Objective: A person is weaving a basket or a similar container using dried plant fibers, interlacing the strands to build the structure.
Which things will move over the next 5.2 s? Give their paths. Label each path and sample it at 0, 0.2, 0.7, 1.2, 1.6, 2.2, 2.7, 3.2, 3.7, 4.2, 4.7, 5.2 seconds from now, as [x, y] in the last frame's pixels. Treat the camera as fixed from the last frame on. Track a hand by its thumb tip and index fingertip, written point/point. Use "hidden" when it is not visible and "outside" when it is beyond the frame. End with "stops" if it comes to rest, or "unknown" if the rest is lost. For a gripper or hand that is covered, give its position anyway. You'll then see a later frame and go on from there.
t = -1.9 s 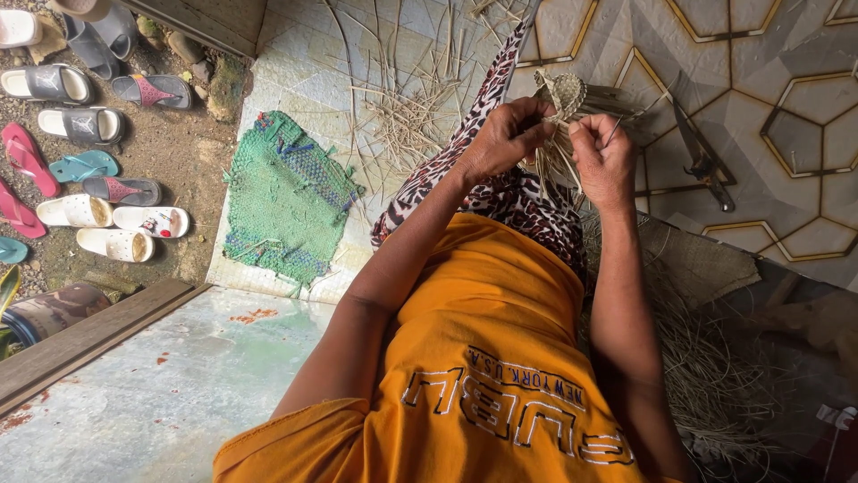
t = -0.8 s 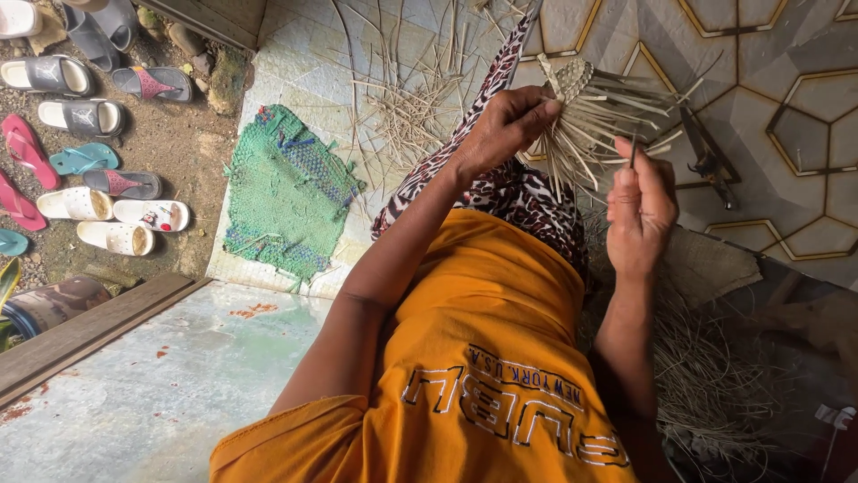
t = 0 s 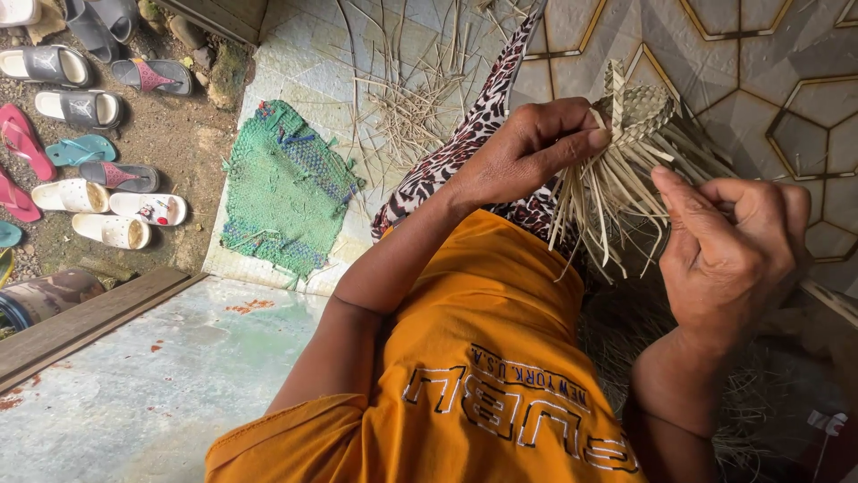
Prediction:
small woven fiber basket: [638, 118] [639, 119] [642, 125] [642, 124] [642, 127] [632, 131] [574, 150] [571, 152] [571, 147] [571, 151] stops
left hand: [600, 140]/[591, 160] [599, 141]/[589, 161] [606, 150]/[582, 165] [609, 149]/[587, 168] [606, 151]/[592, 168] [601, 173]/[610, 144] [558, 150]/[569, 136] [550, 154]/[559, 152] [564, 165]/[566, 156] stops
right hand: [674, 188]/[661, 167] [669, 185]/[663, 166] [656, 184]/[654, 167] [645, 175]/[656, 169] [648, 176]/[652, 167] [638, 177]/[655, 170] [588, 168]/[595, 163] [586, 177]/[593, 173] [590, 173]/[595, 170] [579, 176]/[585, 174] stops

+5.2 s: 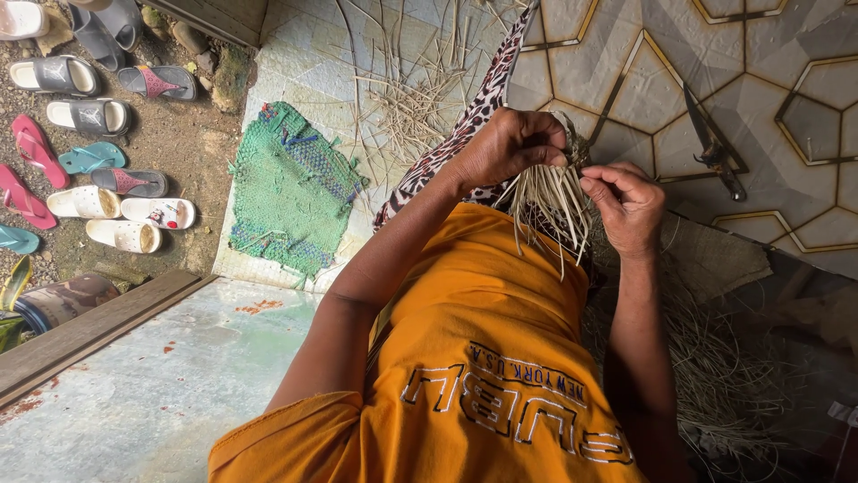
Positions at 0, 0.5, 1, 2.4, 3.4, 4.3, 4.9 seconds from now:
thin metal weaving needle: hidden hidden hidden [593, 181] hidden [580, 198] [585, 193]
left hand: [564, 163]/[564, 149] [559, 176]/[562, 161] [561, 168]/[565, 163] [552, 172]/[554, 164] [547, 163]/[552, 158] [565, 180]/[567, 178] [571, 169]/[568, 171]
right hand: [582, 175]/[587, 172] [585, 182]/[587, 176] [586, 181]/[587, 175] [578, 179]/[578, 177] [616, 198]/[616, 198] [586, 187]/[587, 189] [585, 194]/[589, 193]

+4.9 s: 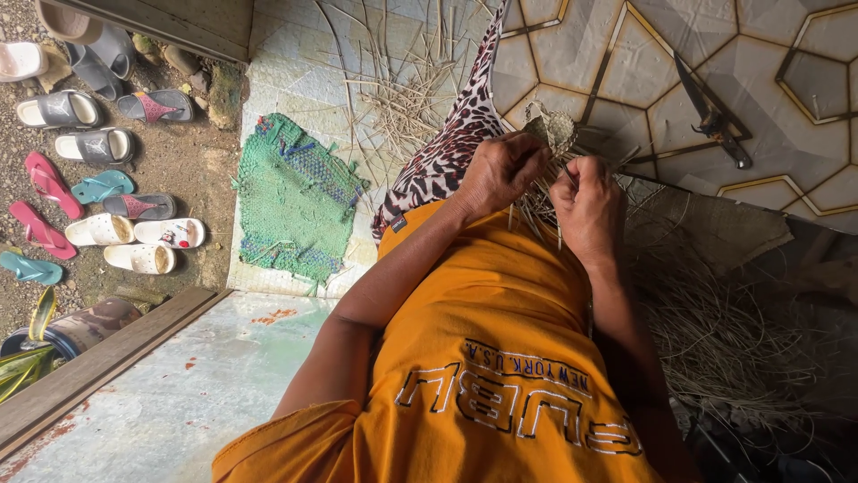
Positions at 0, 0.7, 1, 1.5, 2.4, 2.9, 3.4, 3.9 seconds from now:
small woven fiber basket: [554, 136] [556, 138] [557, 135] [561, 130] [554, 126] [560, 100] [550, 102] [550, 103]
thin metal weaving needle: [566, 177] [571, 170] [569, 164] [576, 156] [570, 154] hidden hidden hidden
left hand: [544, 155]/[544, 158] [543, 166]/[545, 162] [546, 158]/[548, 156] [551, 159]/[553, 152] [538, 126]/[542, 144] [548, 131]/[556, 121] [547, 133]/[550, 126] [545, 123]/[550, 128]
right hand: [566, 178]/[570, 177] [573, 175]/[575, 171] [573, 170]/[575, 166] [581, 164]/[585, 160] [569, 164]/[572, 162] [621, 149]/[613, 151] [558, 141]/[555, 147] [561, 143]/[555, 149]

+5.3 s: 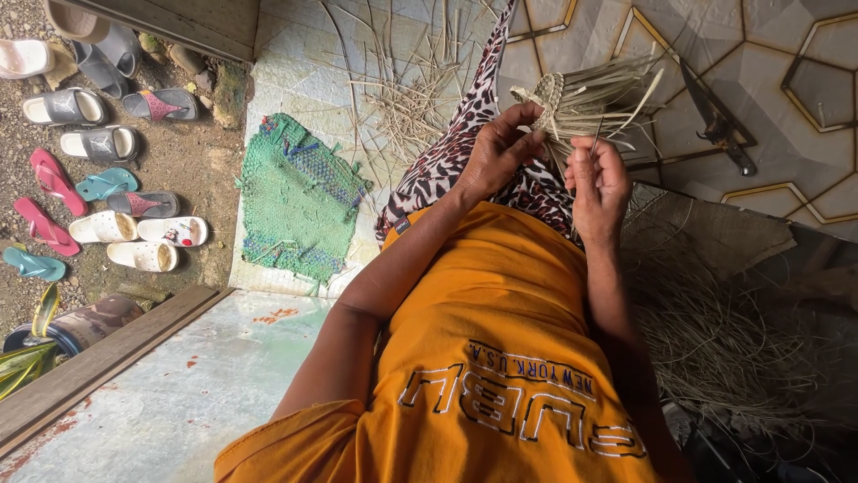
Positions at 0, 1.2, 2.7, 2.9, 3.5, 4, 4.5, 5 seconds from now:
small woven fiber basket: [548, 105] [572, 116] [577, 91] [584, 102] [591, 121] [592, 123] [590, 122] [590, 131]
left hand: [543, 133]/[545, 114] [566, 151]/[564, 152] [558, 118]/[567, 129] [560, 130]/[570, 140] [564, 146]/[575, 154] [567, 149]/[577, 158] [568, 152]/[573, 162] [568, 153]/[572, 163]
right hand: [580, 152]/[572, 143] [569, 144]/[571, 144] [518, 212]/[531, 183] [822, 263]/[820, 189] [635, 193]/[620, 167] [622, 188]/[614, 169] [635, 188]/[613, 170] [613, 184]/[602, 167]

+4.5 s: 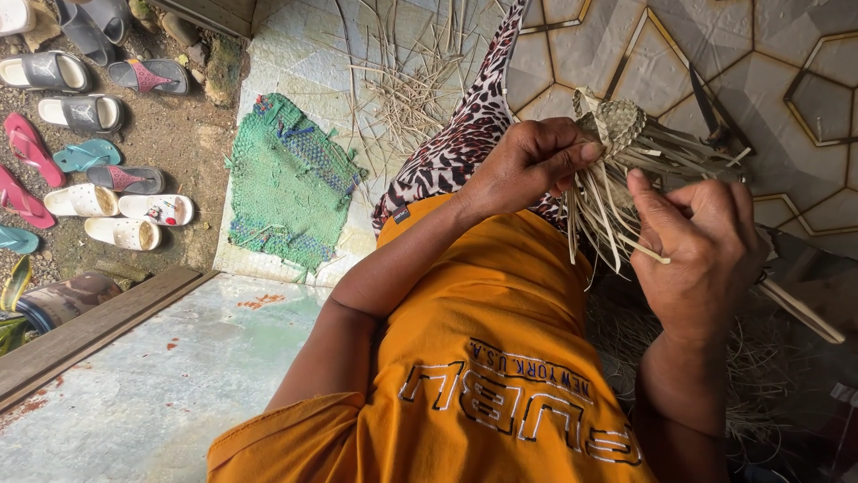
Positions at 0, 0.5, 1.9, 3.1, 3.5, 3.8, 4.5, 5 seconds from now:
small woven fiber basket: [615, 126] [614, 136] [612, 122] [602, 117] stops
left hand: [591, 155]/[594, 166] [591, 156]/[592, 167] [579, 148]/[598, 141] [568, 146]/[585, 124] [570, 135]/[583, 126] [563, 124]/[586, 123] [571, 129]/[568, 134] [574, 131]/[570, 135]
right hand: [654, 196]/[634, 177] [631, 190]/[623, 173] [617, 173]/[629, 163] [601, 168]/[608, 159] [596, 159]/[606, 156] [598, 167]/[604, 157] stops

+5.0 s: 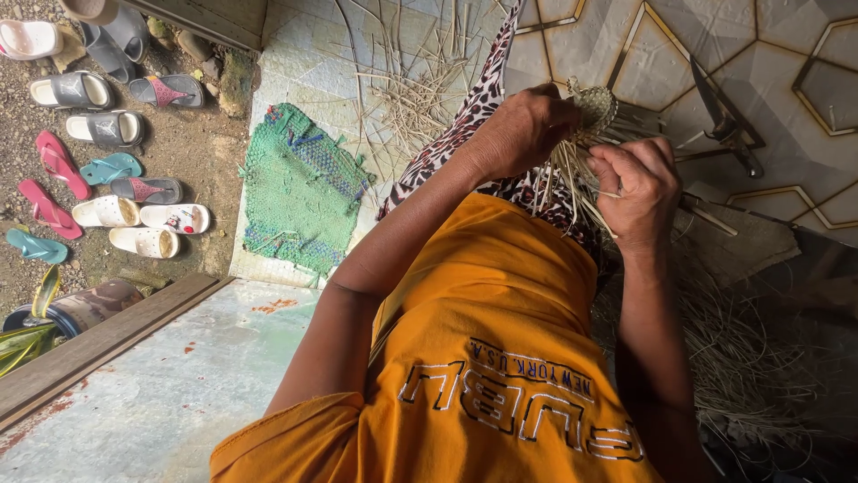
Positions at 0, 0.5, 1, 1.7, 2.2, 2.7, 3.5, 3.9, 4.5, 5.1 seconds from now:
small woven fiber basket: [594, 110] [594, 105] [596, 104] [592, 107] [594, 106] [594, 104] [597, 101] [600, 100] [606, 97] [663, 121]
left hand: [571, 128]/[567, 132] [571, 134]/[584, 124] [559, 126]/[575, 116] [568, 117]/[570, 127] [570, 119]/[575, 124] [569, 121]/[575, 119] [575, 111]/[574, 123] [582, 112]/[569, 128] [561, 102]/[586, 96] [624, 181]/[637, 165]
right hand: [597, 161]/[596, 150] [602, 159]/[600, 148] [604, 154]/[599, 145] [601, 144]/[596, 143] [602, 142]/[600, 138] [604, 140]/[603, 136] [611, 138]/[606, 136] [616, 131]/[612, 134] [621, 140]/[618, 133] [681, 177]/[692, 167]

